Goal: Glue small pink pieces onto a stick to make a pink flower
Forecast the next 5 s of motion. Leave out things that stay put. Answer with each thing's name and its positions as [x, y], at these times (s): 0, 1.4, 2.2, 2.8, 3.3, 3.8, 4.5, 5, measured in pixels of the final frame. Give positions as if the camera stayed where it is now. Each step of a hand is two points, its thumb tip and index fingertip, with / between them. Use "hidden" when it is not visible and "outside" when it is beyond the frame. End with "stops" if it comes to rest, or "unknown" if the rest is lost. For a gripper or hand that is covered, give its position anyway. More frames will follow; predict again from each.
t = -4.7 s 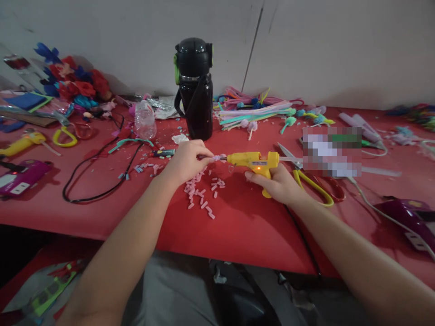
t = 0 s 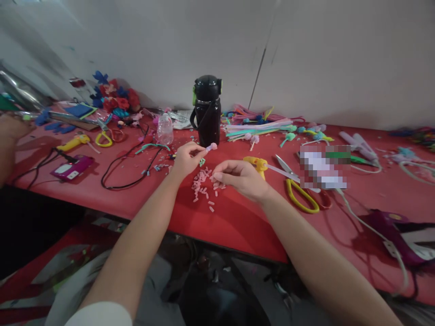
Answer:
pink flower on a stick: [211, 147] [271, 203] [266, 207] [253, 198] [254, 202] [256, 204] stops
small pink piece: [212, 178] hidden hidden [273, 205] [263, 204] [261, 203] [264, 205] [262, 207]
left hand: [207, 149]/[205, 153] [261, 210]/[259, 211] [255, 207]/[253, 215] [245, 204]/[246, 206] [250, 210]/[249, 213] [252, 212]/[250, 215] stops
right hand: [215, 174]/[214, 175] [266, 211]/[263, 213] [261, 213]/[253, 215] [279, 203]/[277, 210] [267, 203]/[265, 206] [265, 203]/[264, 206] [269, 204]/[270, 206] [265, 207]/[266, 209]

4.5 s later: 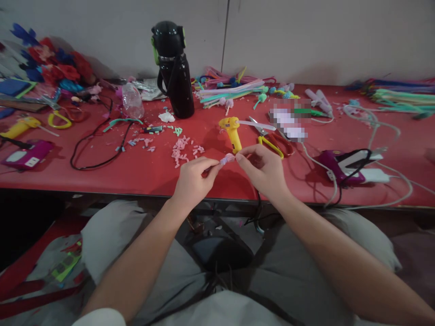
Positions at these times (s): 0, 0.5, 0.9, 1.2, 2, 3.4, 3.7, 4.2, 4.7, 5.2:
yellow hot glue gun: [231, 128] [231, 128] [231, 128] [231, 128] [231, 128] [231, 128] [231, 128] [237, 129] [240, 138] [239, 143]
pink flower on a stick: [228, 158] [227, 160] [226, 158] [225, 159] [230, 147] [227, 145] [211, 143] [207, 138] [202, 140] [204, 141]
left hand: [223, 164]/[223, 167] [223, 164]/[224, 168] [218, 163]/[221, 166] [215, 161]/[218, 162] [224, 156]/[224, 159] [228, 150]/[227, 154] [210, 146]/[209, 156] [205, 143]/[204, 151] [201, 143]/[200, 151] [203, 146]/[200, 154]
right hand: [237, 155]/[239, 158] [235, 159]/[236, 161] [236, 158]/[236, 159] [241, 160]/[236, 153] [225, 162]/[226, 164] [227, 157]/[226, 159] [232, 142]/[238, 137] [237, 147]/[238, 139] [232, 147]/[237, 154] [229, 153]/[235, 160]

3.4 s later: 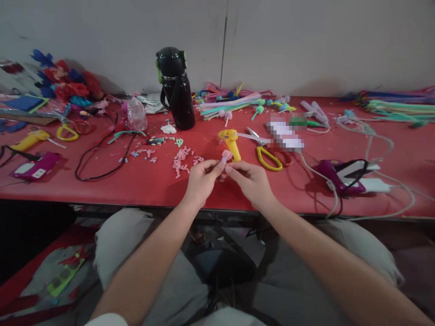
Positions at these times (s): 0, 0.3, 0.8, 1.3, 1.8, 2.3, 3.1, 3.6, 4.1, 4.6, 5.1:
yellow hot glue gun: [230, 139] [230, 139] [236, 141] [239, 150] [238, 155] [238, 156] [238, 157] [238, 154] [243, 148] stops
pink flower on a stick: [226, 157] [211, 154] [208, 150] [203, 151] [205, 152] [204, 153] [205, 154] [204, 152] [194, 147] stops
left hand: [228, 162]/[227, 166] [210, 158]/[210, 167] [206, 154]/[205, 162] [202, 155]/[201, 162] [203, 157]/[201, 165] [203, 158]/[200, 166] [204, 158]/[201, 165] [201, 157]/[199, 165] [193, 152]/[190, 161] stops
right hand: [227, 169]/[226, 171] [232, 153]/[238, 148] [237, 158]/[238, 150] [232, 158]/[237, 165] [229, 164]/[235, 171] [229, 165]/[235, 171] [230, 166]/[236, 171] [231, 162]/[232, 163] [234, 161]/[248, 157] [206, 171]/[200, 173] [207, 165]/[204, 167]

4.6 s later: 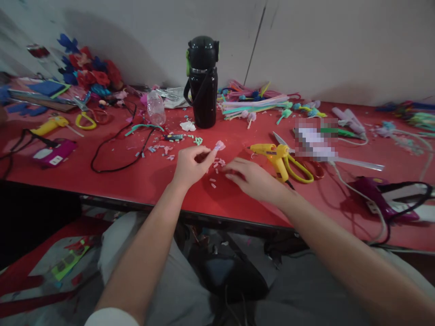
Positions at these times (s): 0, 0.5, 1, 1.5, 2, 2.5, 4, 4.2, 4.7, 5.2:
pink flower on a stick: [219, 146] [220, 143] [249, 144] [260, 151] [261, 154] [255, 156] stops
small pink piece: hidden [223, 163] [238, 162] [257, 160] [258, 164] [260, 161] stops
left hand: [218, 151]/[213, 161] [221, 149]/[216, 161] [248, 151]/[243, 163] [260, 157]/[252, 168] [259, 158]/[250, 170] [255, 162]/[247, 172] stops
right hand: [230, 174]/[223, 175] [230, 167]/[227, 169] [253, 170]/[253, 172] [258, 161]/[257, 165] [258, 163]/[255, 169] [265, 160]/[263, 164] [262, 164]/[262, 165] [261, 163]/[261, 164] [260, 163]/[260, 164] [264, 163]/[262, 165]

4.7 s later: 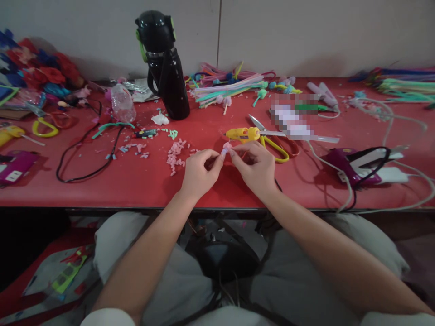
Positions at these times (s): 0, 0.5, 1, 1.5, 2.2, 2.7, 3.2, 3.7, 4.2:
yellow hot glue gun: [246, 136] [246, 136] [246, 136] [247, 137] [244, 143] [242, 146] stops
pink flower on a stick: [226, 149] [227, 148] [223, 145] [209, 139] [202, 144] stops
left hand: [227, 155]/[222, 164] [226, 154]/[221, 163] [220, 149]/[215, 163] [207, 146]/[202, 155] [197, 146]/[197, 152] stops
right hand: [230, 151]/[231, 153] [233, 151]/[232, 154] [233, 149]/[238, 162] [247, 149]/[261, 151] [233, 155]/[234, 155] [229, 156]/[234, 165] [230, 157]/[236, 165] [229, 157]/[232, 163] [230, 158]/[232, 163]

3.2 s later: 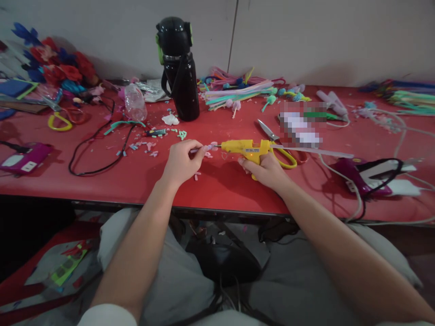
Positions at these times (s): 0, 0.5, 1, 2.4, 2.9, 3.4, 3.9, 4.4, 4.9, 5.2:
yellow hot glue gun: [251, 149] [251, 150] [251, 149] [262, 140] stops
pink flower on a stick: [212, 147] [212, 147] [212, 146] [188, 133] [192, 133] [221, 133] [234, 142] [236, 146] [233, 147] [231, 148]
small pink piece: hidden hidden hidden hidden hidden [229, 171] [233, 152] [234, 154] [233, 157] [237, 152]
left hand: [207, 148]/[205, 155] [207, 148]/[205, 155] [207, 148]/[204, 155] [181, 134]/[179, 144] [185, 136]/[184, 146] [217, 143]/[215, 150] [230, 152]/[226, 157] [231, 154]/[227, 162] [225, 154]/[223, 159] [222, 155]/[221, 159]
right hand: [239, 159]/[244, 168] [238, 159]/[240, 165] [239, 160]/[240, 165] [254, 174]/[267, 181] [203, 164]/[204, 166] [231, 163]/[235, 163] [232, 151]/[232, 157] [232, 152]/[230, 162] [235, 156]/[236, 162] [240, 152]/[241, 157]

